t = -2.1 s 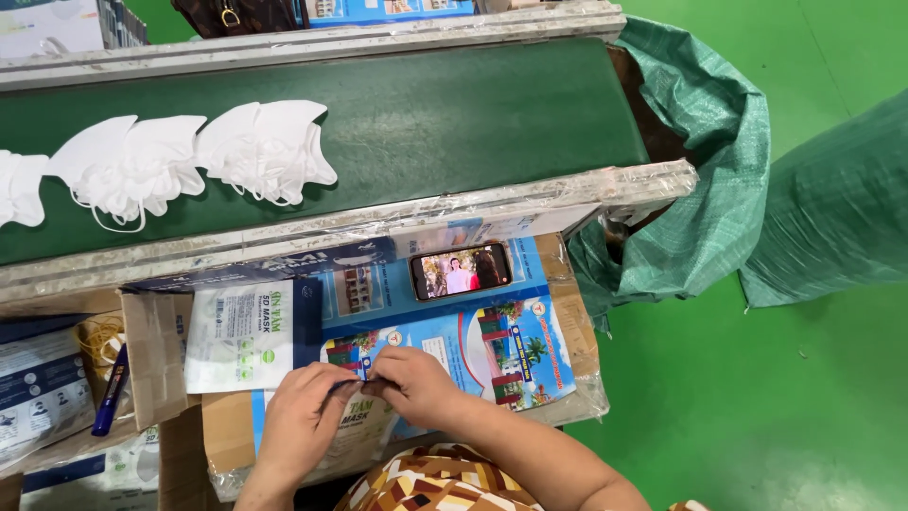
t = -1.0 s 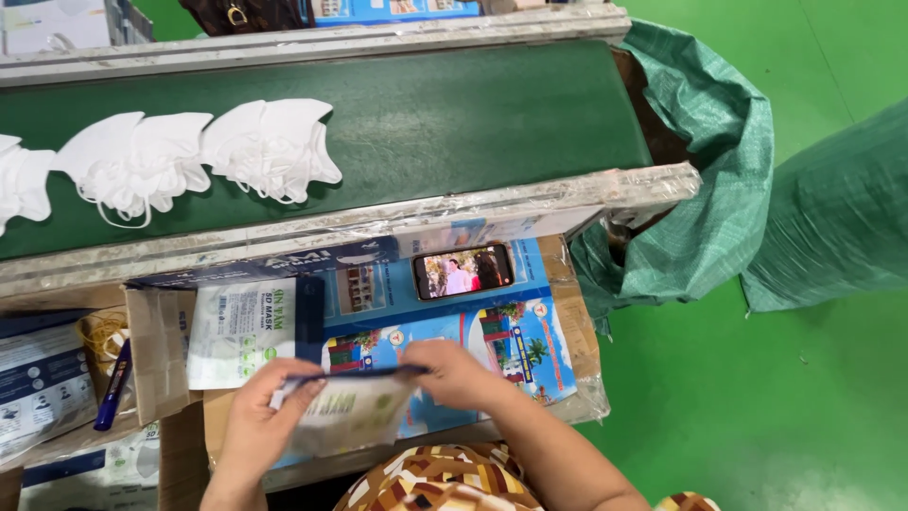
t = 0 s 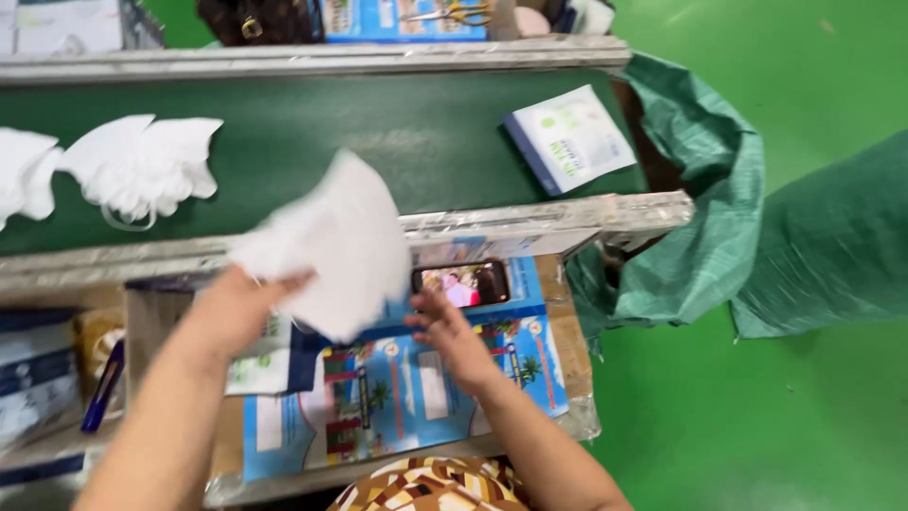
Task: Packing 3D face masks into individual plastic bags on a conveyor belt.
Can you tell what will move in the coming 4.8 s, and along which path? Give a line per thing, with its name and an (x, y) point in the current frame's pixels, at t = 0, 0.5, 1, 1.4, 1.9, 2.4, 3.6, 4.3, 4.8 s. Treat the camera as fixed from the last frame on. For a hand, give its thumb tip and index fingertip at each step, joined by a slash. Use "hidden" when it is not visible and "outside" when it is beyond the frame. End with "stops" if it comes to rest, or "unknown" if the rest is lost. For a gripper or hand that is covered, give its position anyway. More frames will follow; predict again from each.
white and navy mask bag: (270, 355) (270, 355) (270, 355) (270, 355) (249, 344) (322, 336) (340, 434) (349, 428) (467, 241)
stack of white masks: (329, 248) (361, 357) (378, 362) (378, 377) (382, 364) (393, 343) hidden hidden hidden
left hand: (301, 272)/(307, 247) (356, 392)/(316, 320) (365, 387)/(364, 328) (354, 388)/(353, 340) (302, 335)/(290, 324) (340, 371)/(331, 374) (345, 389)/(346, 373) (348, 396)/(345, 385) (289, 289)/(266, 254)
right hand: (414, 340)/(409, 307) (385, 379)/(392, 335) (366, 387)/(379, 328) (388, 395)/(386, 377) (408, 371)/(396, 352) (377, 357)/(379, 341) (369, 389)/(364, 362) (370, 392)/(367, 383) (465, 310)/(455, 316)

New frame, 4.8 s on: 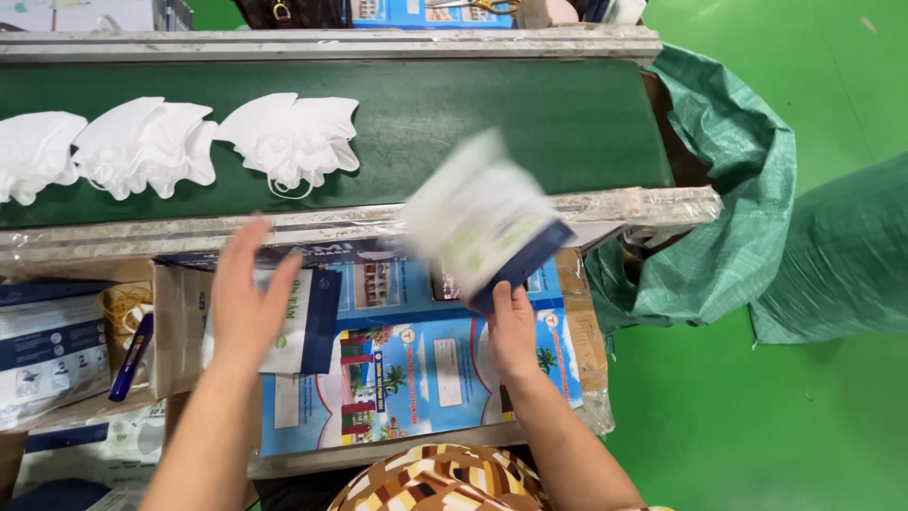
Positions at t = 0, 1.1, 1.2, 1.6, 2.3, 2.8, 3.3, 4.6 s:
white and navy mask bag: (485, 223) (604, 91) (604, 91) (604, 91) hidden hidden hidden hidden
white and navy mask bag: (284, 321) (284, 321) (284, 321) (284, 321) (284, 321) (251, 326) (306, 352) (350, 414)
stack of white masks: (289, 139) (356, 352) (362, 346) (381, 364) (407, 413) (375, 354) (391, 337) hidden
left hand: (303, 267)/(281, 232) (333, 365)/(335, 340) (345, 371)/(334, 334) (378, 389)/(363, 322) (317, 332)/(321, 310) (300, 312)/(296, 311) (365, 358)/(356, 359) (360, 381)/(361, 368)
right hand: (477, 296)/(467, 301) (388, 357)/(386, 312) (386, 363)/(388, 324) (400, 374)/(404, 323) (421, 383)/(420, 382) (404, 374)/(386, 349) (388, 346)/(393, 332) (381, 384)/(377, 365)

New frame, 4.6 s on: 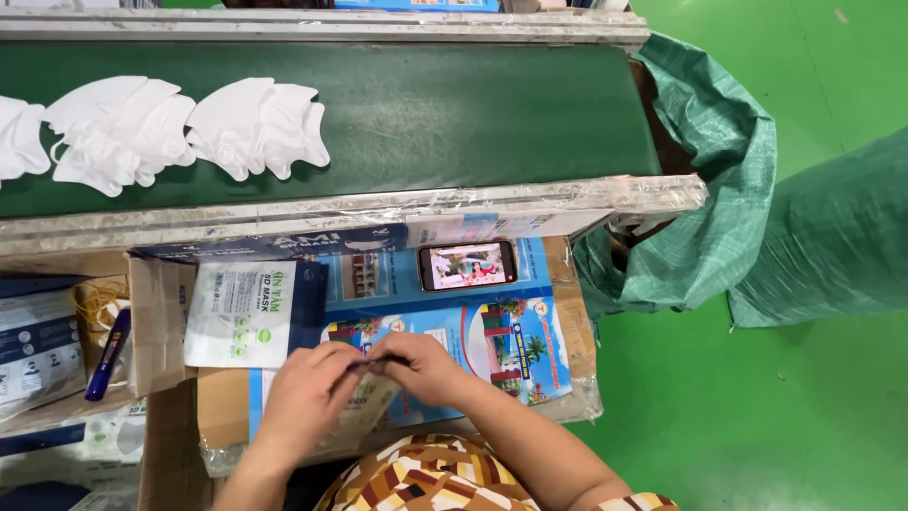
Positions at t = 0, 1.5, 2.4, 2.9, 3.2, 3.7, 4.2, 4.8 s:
white and navy mask bag: (357, 400) (590, 89) (590, 89) (590, 89) (590, 89) (590, 89) hidden hidden
stack of white masks: (258, 128) (257, 123) (368, 339) (375, 348) (378, 344) (380, 361) (390, 374) (380, 351)
left hand: (356, 372)/(357, 358) (326, 173)/(276, 112) (351, 359)/(363, 348) (368, 380)/(330, 314) (365, 372)/(349, 307) (355, 374)/(371, 323) (344, 372)/(346, 330) (295, 305)/(285, 306)
right hand: (377, 375)/(373, 356) (391, 371)/(392, 364) (383, 354)/(400, 298) (392, 359)/(391, 315) (393, 362)/(398, 314) (382, 374)/(375, 342) (398, 382)/(388, 363) (409, 371)/(384, 342)

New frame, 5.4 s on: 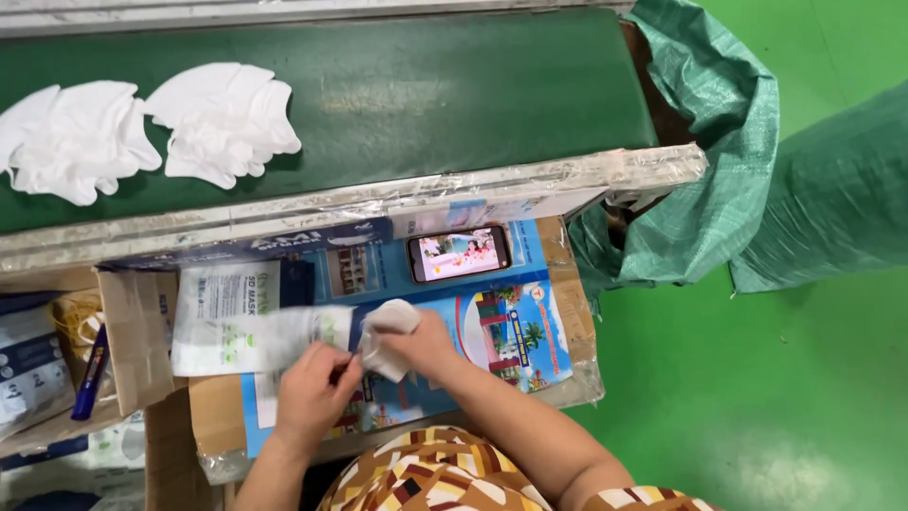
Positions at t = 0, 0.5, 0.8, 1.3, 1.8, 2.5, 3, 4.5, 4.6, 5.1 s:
white and navy mask bag: (291, 338) (342, 395) (347, 399) (344, 384) (358, 410) (357, 418) (551, 116) hidden hidden hidden
stack of white masks: (387, 336) (363, 358) (357, 352) hidden hidden hidden hidden hidden hidden hidden
stack of white masks: (224, 124) (224, 124) (224, 124) (224, 124) (224, 124) (224, 124) (224, 124) (373, 351) (372, 352) (397, 431)
left hand: (351, 363)/(339, 362) (327, 350)/(321, 338) (325, 351)/(324, 351) (308, 342)/(309, 351) (348, 377)/(347, 365) (340, 384)/(339, 369) (264, 204)/(208, 157) (354, 374)/(350, 315) (363, 374)/(359, 316) (291, 325)/(286, 299)
right hand: (379, 336)/(381, 327) (372, 386)/(360, 373) (375, 384)/(366, 369) (370, 385)/(359, 369) (367, 376)/(365, 367) (377, 379)/(386, 369) (455, 288)/(440, 279) (374, 379)/(365, 335) (373, 387)/(367, 333) (406, 381)/(389, 365)

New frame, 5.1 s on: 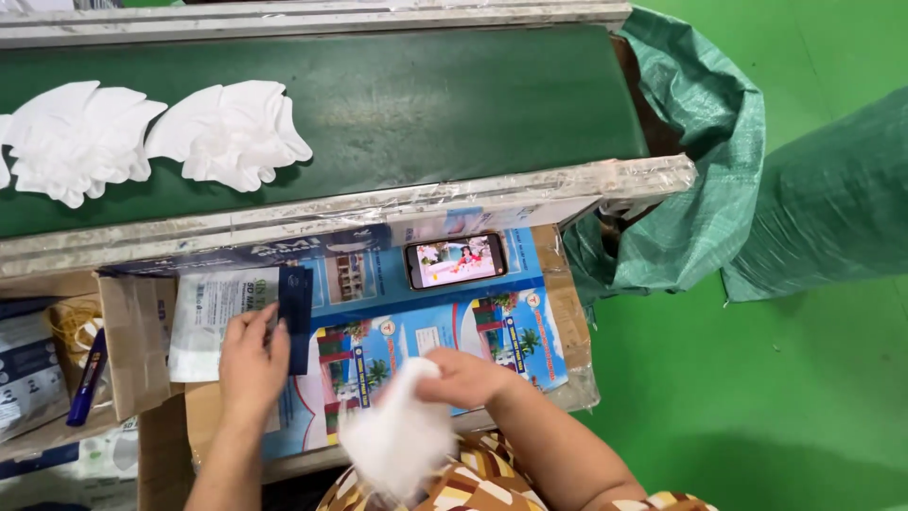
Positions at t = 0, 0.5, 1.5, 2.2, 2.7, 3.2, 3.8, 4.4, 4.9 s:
white and navy mask bag: (238, 322) (235, 327) (286, 350) (348, 408) (352, 404) (360, 413) (525, 154) (613, 85) (613, 85)
stack of white masks: (397, 433) (371, 376) (369, 352) hidden hidden hidden hidden hidden hidden
stack of white masks: (230, 135) (230, 135) (230, 135) (230, 135) (230, 135) (230, 135) (230, 135) (251, 123) (352, 350)
left hand: (291, 332)/(285, 306) (294, 332)/(282, 321) (348, 368)/(337, 367) (340, 360)/(333, 360) (332, 370)/(327, 362) (337, 383)/(332, 374) (256, 226)/(200, 181) (243, 170)/(238, 139) (335, 374)/(324, 337)
right hand: (405, 386)/(388, 370) (384, 383)/(370, 371) (365, 369)/(359, 351) (369, 409)/(363, 401) (366, 386)/(361, 369) (369, 382)/(368, 373) (433, 305)/(425, 301) (390, 352)/(390, 344) (377, 367)/(374, 332)

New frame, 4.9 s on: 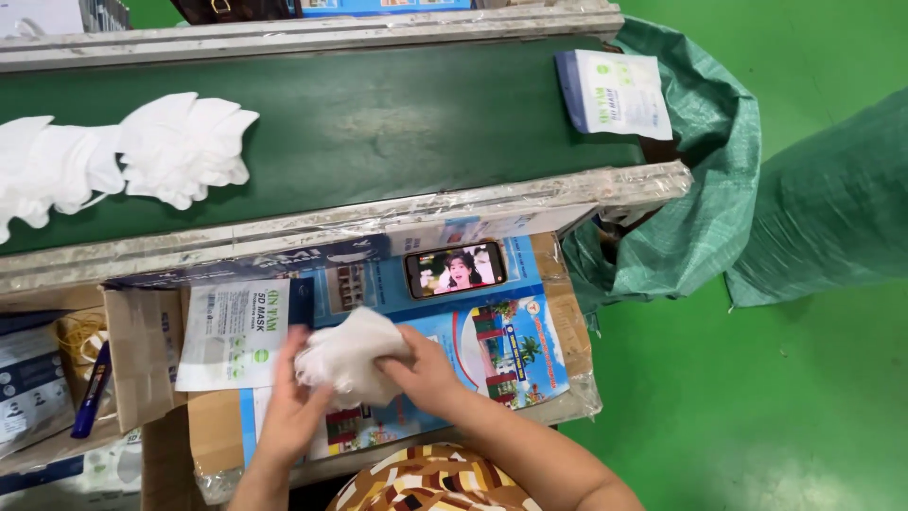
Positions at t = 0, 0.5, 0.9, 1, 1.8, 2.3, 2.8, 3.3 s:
white and navy mask bag: (244, 334) (244, 334) (244, 334) (244, 334) (293, 340) (316, 351) (350, 421) (351, 411)
stack of white masks: (352, 358) (371, 374) (375, 389) (414, 441) (348, 407) (384, 362) (365, 384) hidden
left hand: (335, 382)/(325, 345) (354, 401)/(353, 332) (344, 387)/(352, 348) (314, 358)/(316, 328) (317, 353)/(306, 358) (356, 375)/(347, 369) (337, 374)/(335, 373) (337, 372)/(332, 370)
right hand: (377, 375)/(375, 340) (370, 403)/(364, 348) (392, 399)/(381, 382) (423, 403)/(407, 394) (371, 402)/(363, 358) (375, 385)/(366, 368) (375, 417)/(374, 399) (379, 417)/(375, 405)

